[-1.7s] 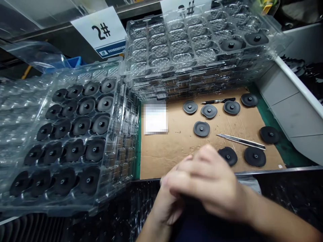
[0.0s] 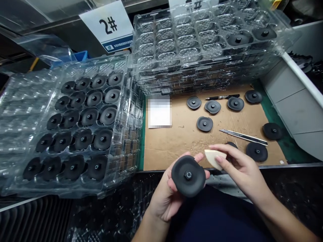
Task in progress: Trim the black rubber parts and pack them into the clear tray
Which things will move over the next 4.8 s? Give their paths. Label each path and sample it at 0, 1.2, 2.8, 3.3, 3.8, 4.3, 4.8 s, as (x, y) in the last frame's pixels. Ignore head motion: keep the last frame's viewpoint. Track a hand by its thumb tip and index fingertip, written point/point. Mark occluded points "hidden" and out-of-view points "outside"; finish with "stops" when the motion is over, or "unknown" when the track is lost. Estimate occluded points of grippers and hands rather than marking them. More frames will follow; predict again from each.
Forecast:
black rubber disc: (188, 176) (191, 180) (190, 176) (189, 184) (189, 190) (180, 170) (194, 180)
cream wedge sponge: (215, 159) (184, 155) (181, 156) (216, 155) (201, 153) (191, 152) (188, 154)
left hand: (175, 181)/(190, 156) (179, 181)/(189, 158) (181, 182)/(193, 158) (175, 192)/(194, 161) (182, 178)/(197, 166) (164, 168)/(185, 155) (199, 193)/(176, 164)
right hand: (215, 158)/(209, 150) (199, 165)/(184, 162) (200, 162)/(185, 161) (218, 159)/(209, 150) (192, 179)/(176, 178) (193, 154)/(186, 146) (219, 175)/(213, 165)

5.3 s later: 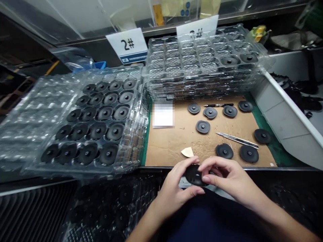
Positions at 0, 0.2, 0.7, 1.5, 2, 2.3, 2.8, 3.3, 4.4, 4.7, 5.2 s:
black rubber disc: (196, 175) (189, 190) hidden hidden hidden hidden hidden hidden hidden hidden hidden
black rubber disc: hidden hidden hidden hidden hidden outside (204, 166) (158, 164) (176, 158) (181, 149) (184, 153)
cream wedge sponge: (188, 152) (188, 152) (188, 152) (188, 152) (188, 152) (188, 152) (188, 152) (181, 164) (174, 167) (178, 159) (185, 145)
left hand: (202, 190)/(197, 159) (180, 189)/(183, 195) outside (155, 207)/(164, 203) unknown
right hand: (204, 178)/(201, 171) (193, 177)/(191, 177) (186, 180)/(185, 177) (189, 175)/(184, 172) outside outside (203, 186)/(204, 147) (183, 160)/(179, 157) (180, 162)/(169, 157) (186, 159)/(174, 149) (191, 146)/(180, 147)

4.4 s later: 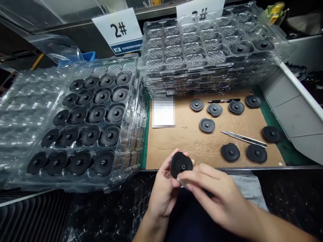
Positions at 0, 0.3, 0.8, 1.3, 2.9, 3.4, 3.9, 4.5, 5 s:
black rubber disc: (181, 166) (188, 154) (192, 159) (196, 163) (192, 165) (193, 176) (195, 193) (178, 176) (178, 175)
cream wedge sponge: (181, 181) (185, 170) (192, 153) (180, 151) hidden (208, 167) (181, 172) (181, 150) (183, 147)
left hand: (183, 177)/(182, 150) (189, 173)/(186, 148) unknown
right hand: (188, 174)/(174, 169) (196, 172)/(181, 160) (200, 155)/(187, 155) (196, 147)/(184, 146) (205, 169)/(192, 161) (210, 164)/(202, 160) (208, 176)/(194, 169) (185, 147)/(180, 144) (202, 175)/(194, 174)

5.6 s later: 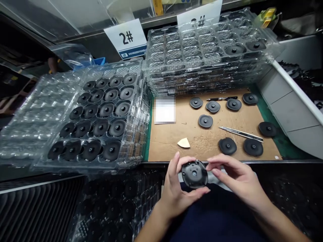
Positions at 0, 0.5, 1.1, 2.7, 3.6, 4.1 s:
black rubber disc: (194, 174) (196, 163) (212, 49) (212, 52) stops
black rubber disc: hidden hidden hidden (302, 54) (187, 165) (166, 152)
left hand: (205, 191)/(176, 155) (190, 161)/(193, 163) (213, 33)/(211, 39) unknown
right hand: (211, 173)/(206, 164) (210, 155)/(201, 156) (202, 159)/(194, 157) (296, 61)/(293, 56) (187, 186)/(182, 152) (181, 148)/(177, 144)

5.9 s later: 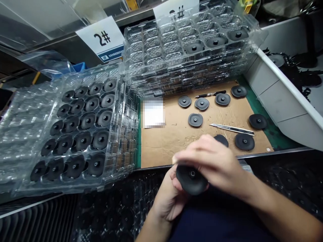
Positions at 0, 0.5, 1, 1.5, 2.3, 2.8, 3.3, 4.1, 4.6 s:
black rubber disc: (192, 177) (178, 167) (170, 173) (172, 177) (172, 187) (175, 184) (165, 183) hidden hidden
cream wedge sponge: (175, 160) (200, 161) (164, 165) (173, 165) (201, 168) (173, 168) (150, 171) (169, 161) (162, 161)
left hand: (184, 180)/(194, 160) (165, 170)/(175, 148) (170, 170)/(170, 150) (168, 180)/(173, 154) (160, 189)/(177, 163) (165, 189)/(182, 161) (155, 180)/(173, 153) unknown
right hand: (193, 163)/(177, 163) (199, 162)/(191, 158) (168, 173)/(155, 170) (186, 171)/(171, 169) (198, 166)/(193, 160) (181, 176)/(169, 168) (169, 168)/(158, 163) (168, 169)/(158, 165) (166, 170)/(155, 167)

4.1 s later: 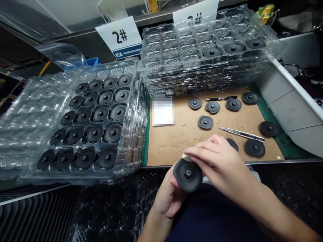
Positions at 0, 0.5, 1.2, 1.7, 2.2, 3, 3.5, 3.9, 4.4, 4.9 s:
black rubber disc: hidden hidden (180, 153) (187, 155) (184, 160) (181, 167) (197, 172) (205, 182) (209, 184) (184, 181)
cream wedge sponge: (186, 156) (179, 155) (169, 154) (197, 161) (191, 153) (186, 146) stops
right hand: (188, 163)/(177, 159) (188, 163)/(175, 160) (189, 160)/(176, 150) (202, 166)/(190, 161) (184, 157)/(174, 159) (202, 160)/(194, 159) (217, 164)/(210, 158) (214, 185)/(204, 172) (219, 189)/(219, 185) (208, 162)/(204, 160)

